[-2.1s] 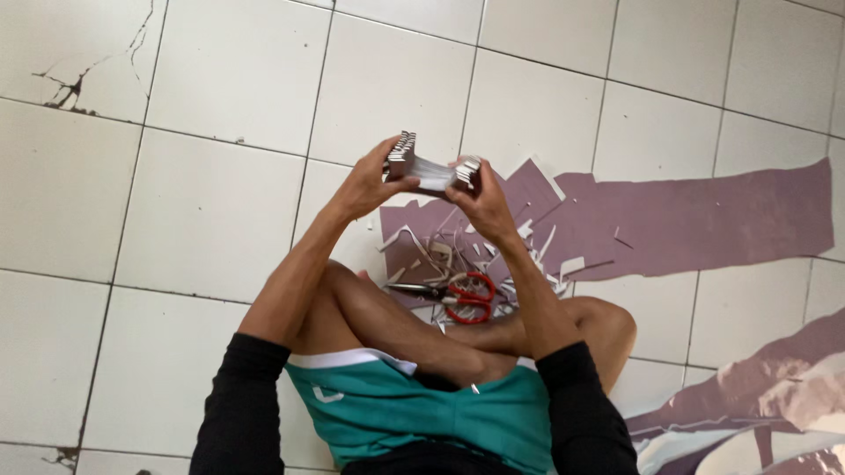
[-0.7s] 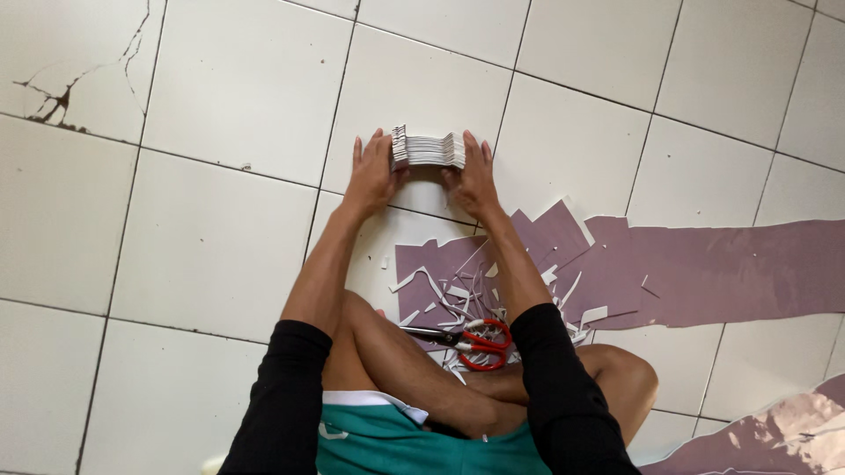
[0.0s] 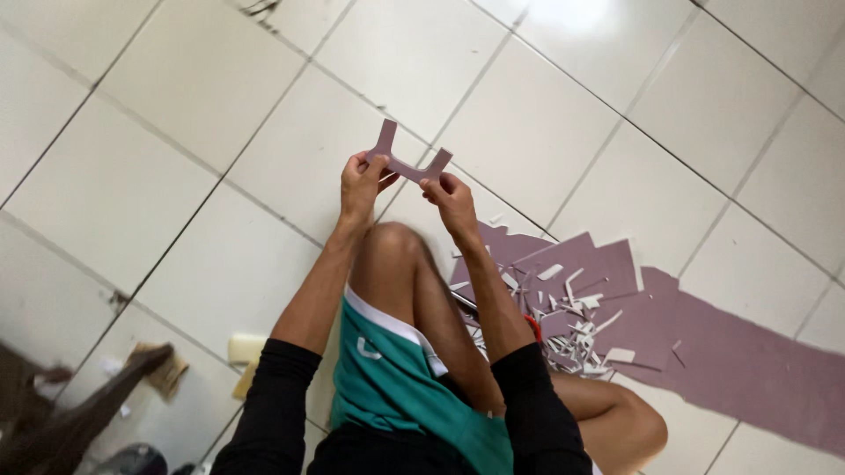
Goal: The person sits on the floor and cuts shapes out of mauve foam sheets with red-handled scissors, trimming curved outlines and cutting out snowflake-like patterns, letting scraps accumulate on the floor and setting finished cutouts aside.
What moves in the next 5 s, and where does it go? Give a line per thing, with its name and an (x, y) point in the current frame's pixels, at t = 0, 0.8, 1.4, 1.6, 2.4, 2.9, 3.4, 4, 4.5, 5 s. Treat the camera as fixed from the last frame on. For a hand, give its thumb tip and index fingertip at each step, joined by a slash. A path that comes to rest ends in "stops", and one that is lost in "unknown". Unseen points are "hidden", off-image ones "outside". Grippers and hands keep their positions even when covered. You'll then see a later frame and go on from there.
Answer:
stack of U-shaped mauve cutouts: (409, 165) (347, 152) (350, 171) (352, 166) (358, 159) stops
red-handled scissors: (508, 321) (508, 321) (508, 321) (508, 321) (508, 321) (508, 321) (512, 327) (645, 399) (644, 393) (595, 418)
bunch of rectangular mauve pieces: (591, 270) (591, 270) (591, 270) (591, 270) (591, 270) (591, 270) (591, 270) (607, 279) (652, 261) (652, 335)
left hand: (385, 151)/(381, 146) (327, 146)/(333, 151) (360, 141)/(336, 131) (362, 135)/(339, 129) (366, 164)/(348, 154) (480, 230)/(480, 204) (504, 250)/(503, 235) (586, 303)/(583, 258) (628, 272)/(650, 249) (663, 341)/(673, 309)
right hand: (421, 173)/(420, 176) (426, 223)/(424, 239) (428, 229)/(418, 246) (420, 216)/(415, 213) (391, 195)/(391, 188) (479, 290)/(486, 277) (508, 329)/(524, 295) (621, 362)/(623, 353) (629, 352)/(615, 354) (626, 398)/(587, 359)

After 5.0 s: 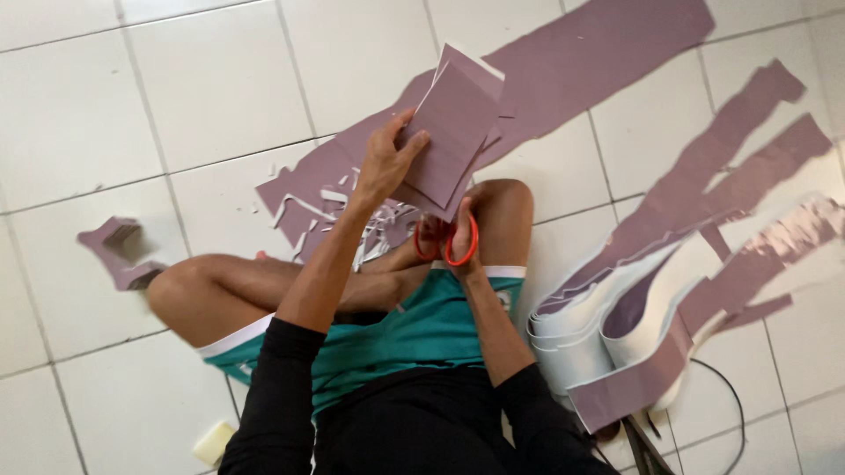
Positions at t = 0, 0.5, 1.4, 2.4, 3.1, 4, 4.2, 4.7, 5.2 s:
red-handled scissors: (446, 231) (619, 246) (576, 273) (421, 190) (466, 182) (395, 226) (404, 230) (429, 268) (405, 267)
bunch of rectangular mauve pieces: (449, 132) (582, 200) stops
irregular mauve foam sheet: (357, 178) (357, 178) (357, 178) (378, 164) (355, 112) (307, 150) (311, 139) (308, 157) (339, 171)
left hand: (429, 131)/(418, 102) (497, 208)/(500, 188) (577, 228)/(578, 200) (367, 142)/(347, 144) (282, 165)/(262, 145) (308, 214)/(307, 205) (304, 213)/(299, 201) (293, 223)/(283, 206) (310, 240)/(310, 222)
right hand: (468, 193)/(427, 197) (587, 238)/(586, 231) (563, 258)/(561, 256) (405, 194)/(425, 173) (456, 179)/(444, 172) (377, 232)/(391, 221) (386, 226)/(399, 224) (417, 272)/(419, 265) (410, 271)/(393, 266)

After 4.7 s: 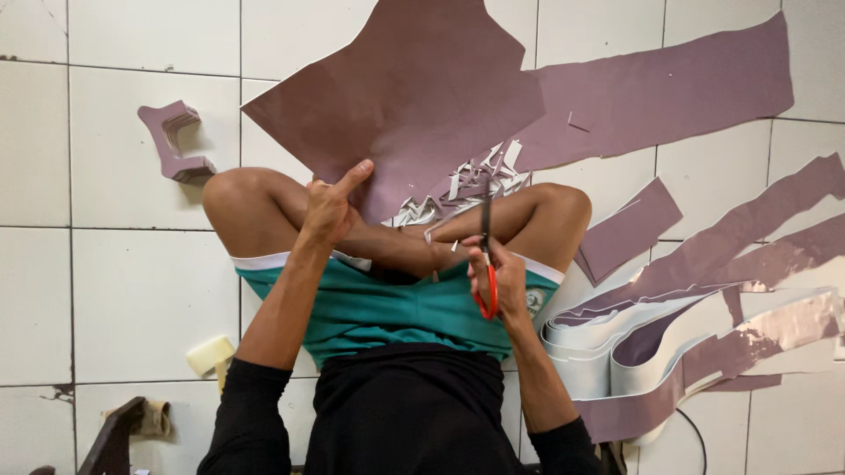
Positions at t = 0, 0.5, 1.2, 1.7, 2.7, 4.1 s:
irregular mauve foam sheet: (399, 106) (427, 129) (450, 159) (458, 154) (436, 172) (432, 216)
left hand: (367, 164)/(359, 146) (381, 186)/(383, 169) (381, 192)/(385, 169) (404, 213)/(406, 201) (380, 214)/(380, 195) (397, 226)/(401, 215)
right hand: (469, 249)/(466, 244) (479, 243)/(451, 236) (484, 253)/(463, 259) (472, 253)/(449, 257) (470, 258)/(458, 269) (466, 236)/(450, 244)

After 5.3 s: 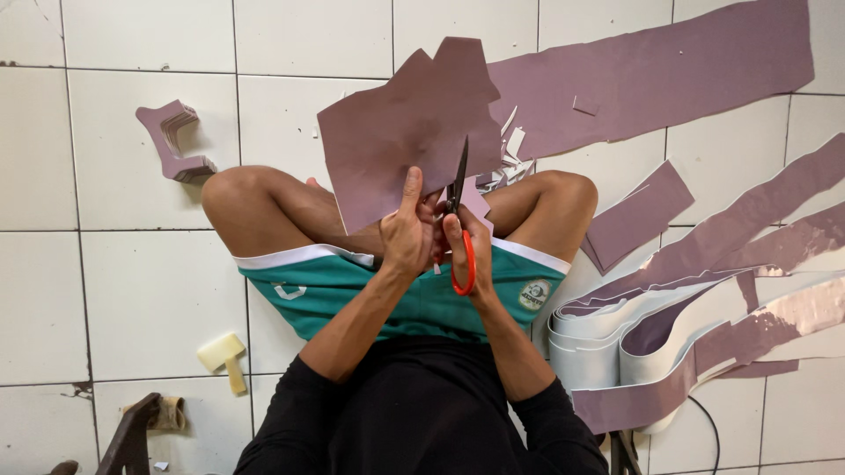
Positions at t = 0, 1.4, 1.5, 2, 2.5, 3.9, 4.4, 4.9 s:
red-handled scissors: (457, 215) (460, 239) (460, 239) (457, 248) (461, 232) (505, 213) (489, 207) (499, 186)
irregular mauve foam sheet: (409, 132) (413, 173) (413, 173) (407, 175) (412, 173) (436, 208) (433, 163) (393, 144)
left hand: (407, 173)/(444, 191) (381, 185)/(384, 176) (384, 185)/(385, 171) (385, 191)/(392, 193) (390, 141)/(397, 113) (403, 175)/(390, 150) (405, 177)/(388, 164) (380, 161)/(375, 148)
right hand: (452, 215)/(436, 218) (445, 245)/(442, 251) (446, 245)/(443, 253) (438, 242)/(436, 257) (450, 241)/(449, 254) (471, 215)/(472, 199) (460, 202)/(475, 188) (480, 177)/(479, 177)

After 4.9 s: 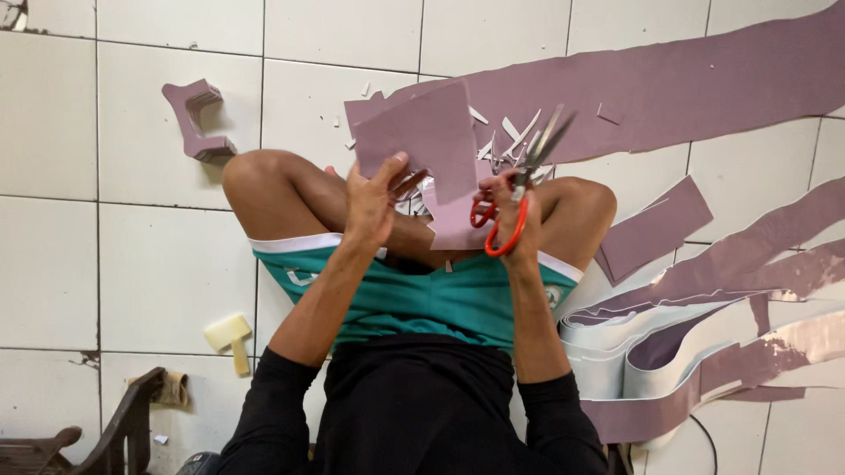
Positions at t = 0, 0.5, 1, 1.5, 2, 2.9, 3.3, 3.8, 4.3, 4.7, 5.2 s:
red-handled scissors: (519, 189) (496, 194) (476, 236) (491, 238) (516, 275) (511, 246) (512, 246) (518, 249) (519, 255) (524, 262) (518, 266)
irregular mauve foam sheet: (416, 139) (383, 121) (420, 110) (427, 118) (465, 104) (483, 112) (487, 115) (495, 151) (490, 173) (492, 193) (485, 215)
left hand: (402, 155)/(397, 141) (394, 149)/(387, 139) (422, 156)/(420, 138) (447, 165)/(432, 142) (467, 153)/(473, 137) (485, 171)/(481, 151) (488, 175)/(485, 156) (493, 184)/(487, 163) (489, 177)/(488, 164) (492, 201)/(492, 199) (475, 187)/(476, 137)
right hand: (500, 178)/(499, 178) (478, 199)/(488, 183) (465, 240)/(456, 221) (483, 244)/(469, 224) (501, 267)/(498, 269) (499, 252)/(490, 237) (494, 243)/(491, 248) (500, 244)/(491, 243) (501, 254)/(493, 259) (508, 261)/(499, 267) (509, 282)/(502, 285)

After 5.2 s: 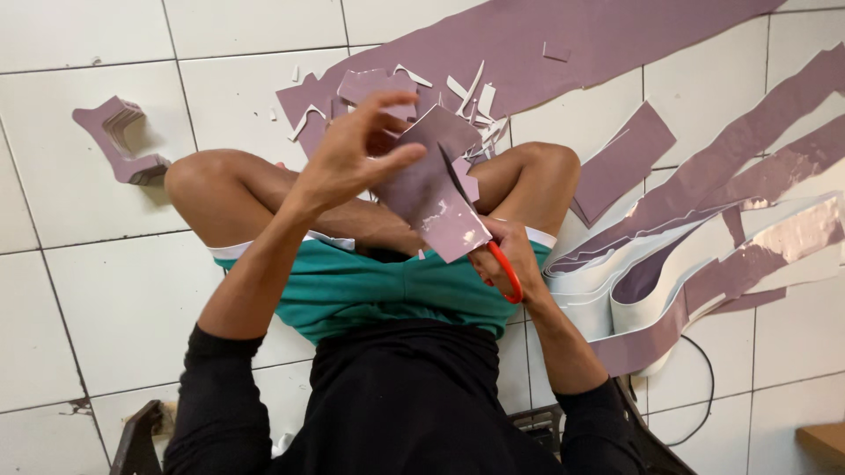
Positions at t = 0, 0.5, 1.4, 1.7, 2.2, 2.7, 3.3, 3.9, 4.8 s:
red-handled scissors: (481, 227) (478, 227) (472, 240) (471, 244) (458, 255) (467, 230) (498, 173) (450, 207) (468, 216)
irregular mauve foam sheet: (433, 182) (434, 193) (462, 197) (472, 195) (465, 202) (398, 226) (404, 174) (363, 113) (373, 127)
left hand: (416, 154)/(407, 101) (423, 164)/(429, 108) (425, 163)/(414, 148) (430, 167)/(419, 152) (432, 165)/(420, 147) (388, 181)/(410, 131) (434, 188)/(440, 177) (400, 144)/(413, 142) (321, 88)/(343, 73)
right hand: (475, 245)/(469, 249) (465, 243)/(457, 232) (479, 229)/(460, 246) (468, 224)/(452, 246) (463, 233)/(439, 239) (455, 235)/(452, 237) (458, 166)/(469, 159) (440, 209)/(429, 196) (450, 219)/(445, 221)

